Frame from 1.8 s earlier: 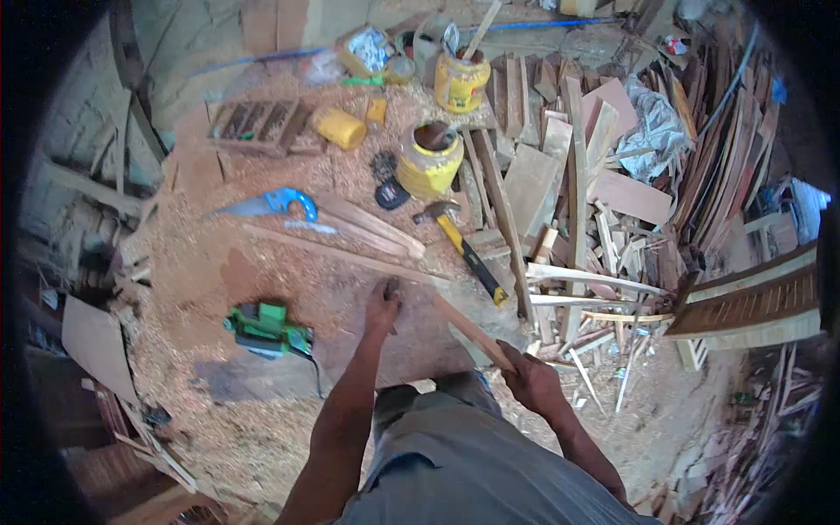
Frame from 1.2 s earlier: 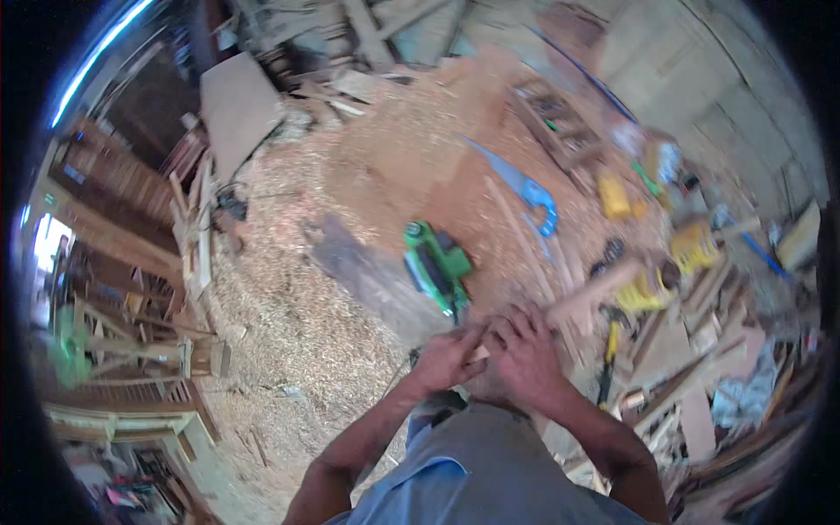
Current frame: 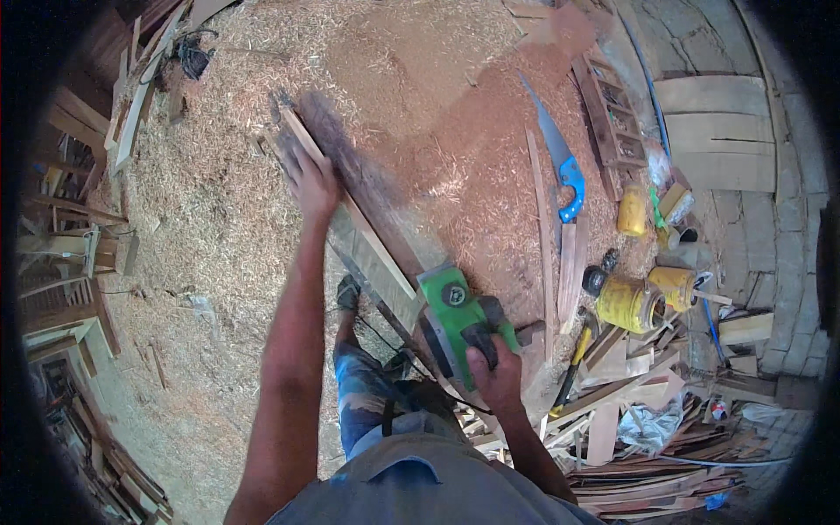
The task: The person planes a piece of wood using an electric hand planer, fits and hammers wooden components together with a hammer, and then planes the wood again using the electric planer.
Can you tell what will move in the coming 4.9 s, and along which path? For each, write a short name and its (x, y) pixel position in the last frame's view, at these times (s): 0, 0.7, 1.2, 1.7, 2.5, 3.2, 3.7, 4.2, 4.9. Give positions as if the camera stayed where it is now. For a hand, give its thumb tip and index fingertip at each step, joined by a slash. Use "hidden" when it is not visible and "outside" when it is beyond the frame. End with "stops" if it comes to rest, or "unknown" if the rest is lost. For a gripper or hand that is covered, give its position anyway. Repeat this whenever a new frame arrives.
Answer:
long tapered wooden handle: (353, 213) (353, 210) (339, 188) (364, 238) (357, 208) (340, 187) (305, 128) (350, 224) (347, 202)
green electric hand planer: (462, 322) (437, 307) (406, 258) (336, 169) (452, 312) (417, 264) (351, 170) (308, 131) (437, 304)
left hand: (330, 157)/(294, 143) (327, 143)/(299, 119) (334, 142)/(304, 121) (250, 158)/(263, 145) (311, 110)/(285, 98) (312, 115)/(289, 102) (273, 107)/(300, 107) (243, 151)/(252, 142) (307, 109)/(276, 98)
right hand: (470, 349)/(481, 345) (444, 338)/(459, 335) (407, 283)/(427, 277) (330, 162)/(346, 162) (462, 348)/(477, 340) (433, 294)/(444, 295) (353, 164)/(367, 169) (293, 104)/(312, 112) (443, 339)/(462, 324)

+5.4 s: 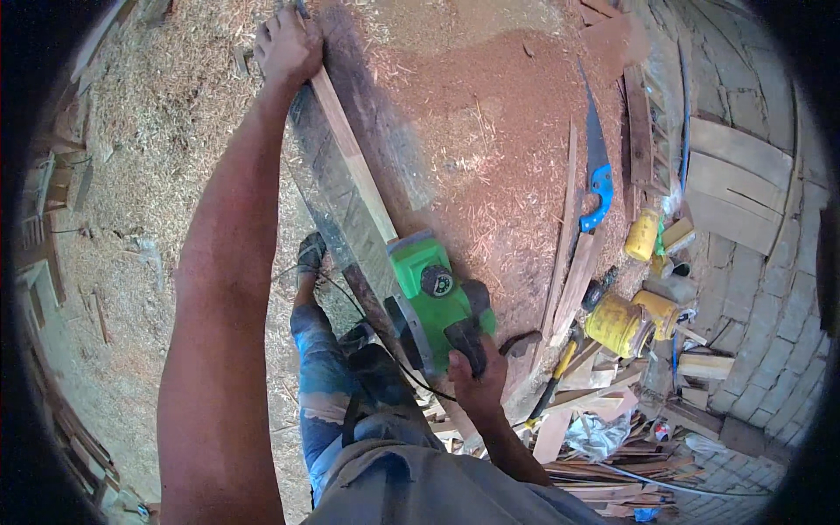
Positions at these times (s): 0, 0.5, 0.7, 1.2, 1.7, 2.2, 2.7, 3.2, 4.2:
long tapered wooden handle: (352, 157) (335, 117) (322, 89) (358, 178) (335, 134) (315, 96) (353, 166) (338, 157) (325, 109)
green electric hand planer: (438, 302) (405, 223) (379, 166) (317, 42) (269, 1) (430, 245) (475, 402) (441, 329) (388, 173)
left hand: (318, 10)/(291, 0) (313, 20)/(290, 13) (289, 12)/(295, 21) (277, 127)/(255, 121) unknown
right hand: (449, 350)/(461, 342) (425, 264)/(435, 263) (401, 198)/(413, 206) (345, 44)/(361, 58) outside (456, 245)/(455, 240) (498, 414)/(494, 407) (442, 364)/(458, 356) (388, 213)/(412, 207)

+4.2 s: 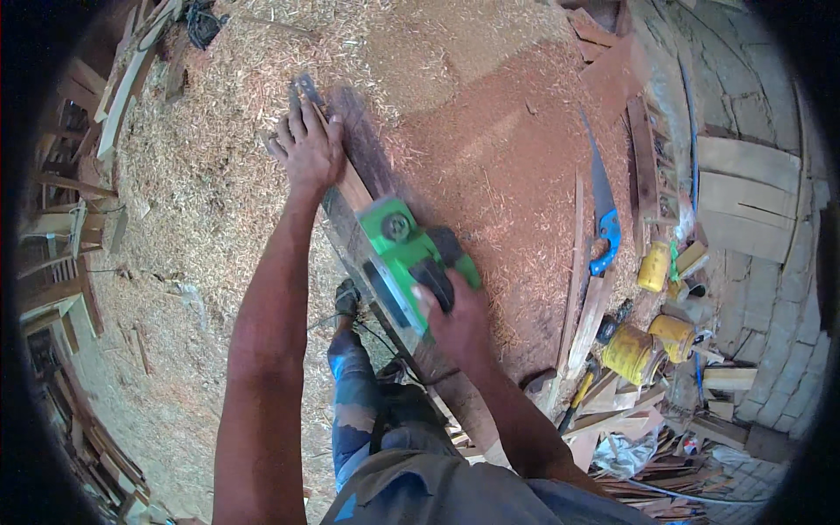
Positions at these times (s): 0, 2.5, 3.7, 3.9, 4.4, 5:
long tapered wooden handle: (354, 192) (366, 212) (541, 475) (559, 476) (549, 476) (533, 488)
dark metal hammer head: (538, 379) (538, 379) (523, 345) (569, 338) (568, 327) (560, 341)
green electric hand planer: (413, 260) (540, 198) stops
left hand: (332, 119)/(301, 98) (340, 169)/(310, 139) (541, 354)/(534, 343) (592, 349)/(586, 342) (595, 351)/(599, 327) (584, 371)/(589, 348)
right hand: (416, 290)/(436, 281) (498, 283)/(501, 272) outside/(485, 515) outside/(501, 512) (493, 523)/(501, 501) outside/(491, 509)

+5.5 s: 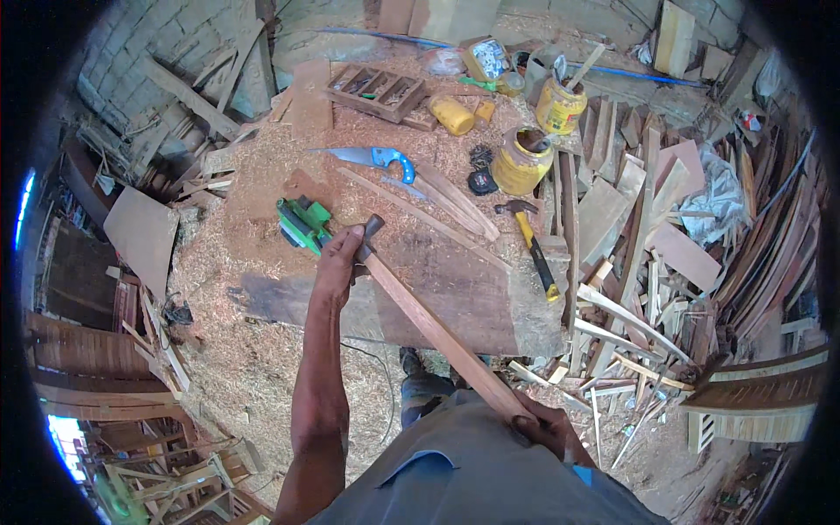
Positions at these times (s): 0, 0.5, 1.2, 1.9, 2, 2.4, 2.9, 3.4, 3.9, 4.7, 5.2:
long tapered wooden handle: (442, 341) (552, 351) (516, 239) (548, 229) (569, 212) (607, 221) (608, 235) (585, 252) (576, 253) (605, 242) (597, 234)
dark metal hammer head: (365, 241) (444, 290) (569, 284) (575, 285) (577, 285) (581, 290) (562, 281) (561, 277) (557, 271) (568, 283) (566, 292)
yellow and black claw hammer: (533, 245) (533, 245) (533, 245) (562, 294) (583, 358) (628, 406) (764, 322) (667, 273) (649, 245) (797, 359) (639, 348)
left hand: (357, 225)/(369, 233) (440, 276)/(445, 285) (546, 251)/(535, 234) (562, 213)/(553, 209) (587, 207)/(580, 205) (636, 214)/(630, 213) (644, 231)/(633, 233) (635, 239)/(630, 239) (626, 235)/(615, 237) (636, 248)/(630, 245) (626, 233)/(629, 224)
right hand: (520, 418)/(518, 396) (622, 399)/(602, 376) (570, 196)/(573, 205) (554, 356)/(565, 351) (569, 378)/(575, 380) (613, 404)/(615, 406) (743, 318)/(761, 316) (667, 269)/(678, 256) (645, 274)/(657, 249) unknown

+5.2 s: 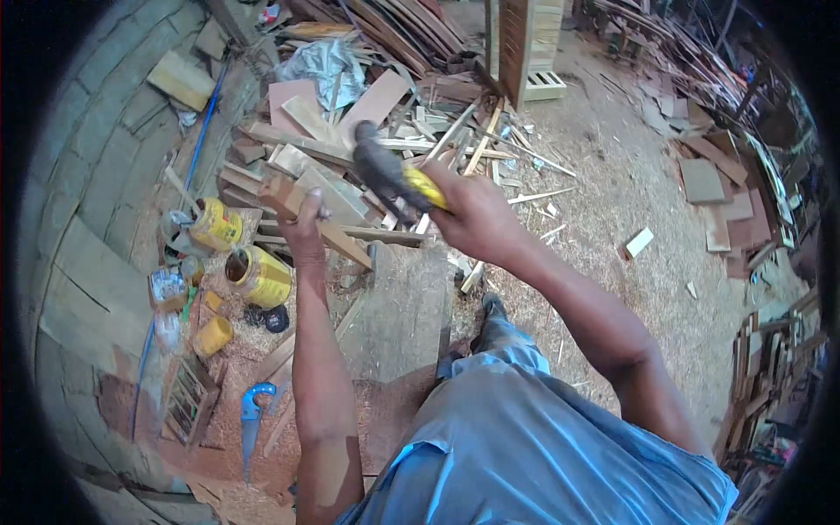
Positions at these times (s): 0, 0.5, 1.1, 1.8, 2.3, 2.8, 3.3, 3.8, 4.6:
long tapered wooden handle: (318, 226) (327, 206) (324, 211) (336, 260) (322, 340) (334, 336) (368, 335) (428, 356) (320, 486)
dark metal hammer head: (369, 264) (381, 246) (385, 246) (408, 265) (380, 287) (390, 283) (397, 270) (409, 278) (348, 440)
yellow and black claw hammer: (423, 188) (567, 335) (543, 361) (610, 333) (626, 273) (577, 251) (588, 249) (552, 218) (407, 330)
left hand: (317, 195)/(311, 190) (327, 175)/(313, 169) (305, 179)/(302, 170) (298, 218)/(291, 230) (264, 347)/(263, 356) (280, 340)/(282, 353) (334, 344)/(318, 369) (408, 382)/(410, 381) (284, 498)/(279, 503)
right hand: (432, 212)/(427, 187) (555, 329)/(559, 322) (532, 370)/(535, 368) (602, 346)/(605, 343) (617, 278)/(618, 274) (581, 264)/(574, 262) (596, 263)/(593, 260) (556, 230)/(561, 230) (448, 310)/(422, 312)

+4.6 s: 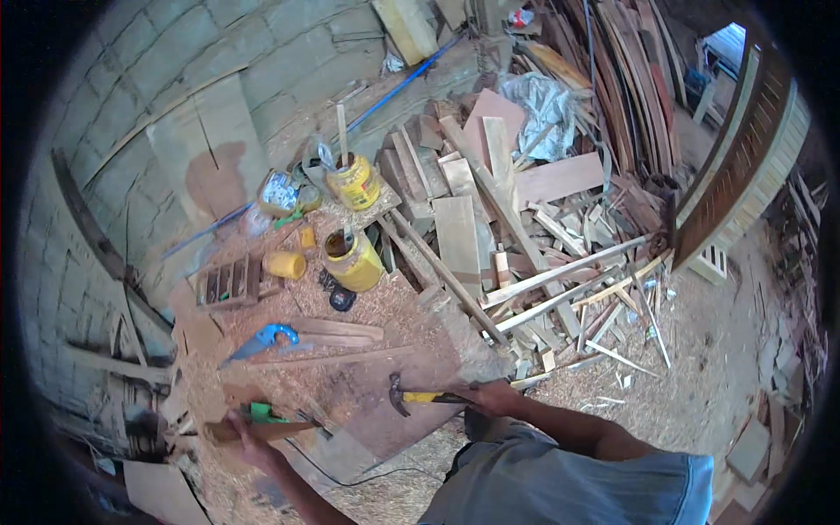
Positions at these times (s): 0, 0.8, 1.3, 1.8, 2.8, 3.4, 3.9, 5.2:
long tapered wooden handle: (265, 430) (275, 470) (282, 490) (252, 446) (203, 430) (246, 418) (251, 423) (262, 425)
dark metal hammer head: (315, 424) (325, 441) (329, 448) (303, 401) (281, 417) (335, 424) (329, 431) (355, 418)
yellow and black claw hammer: (430, 396) (431, 386) stops
wooden block with a slot: hidden hidden (449, 134) (497, 155) (364, 415) (367, 416) (366, 416) (353, 410)
left hand: (234, 416)/(227, 411) (223, 324)/(216, 340) (213, 498)/(229, 511) (209, 452)/(221, 453) (144, 413)/(157, 401) (194, 399)/(212, 381) (218, 410)/(229, 392) (181, 411)/(203, 401)
right hand: (474, 407)/(455, 391) (443, 209)/(443, 204) (453, 153)/(457, 155) (518, 166)/(520, 165) (398, 441)/(390, 412) (391, 440)/(388, 416) (392, 440)/(389, 416) (453, 433)/(453, 422)

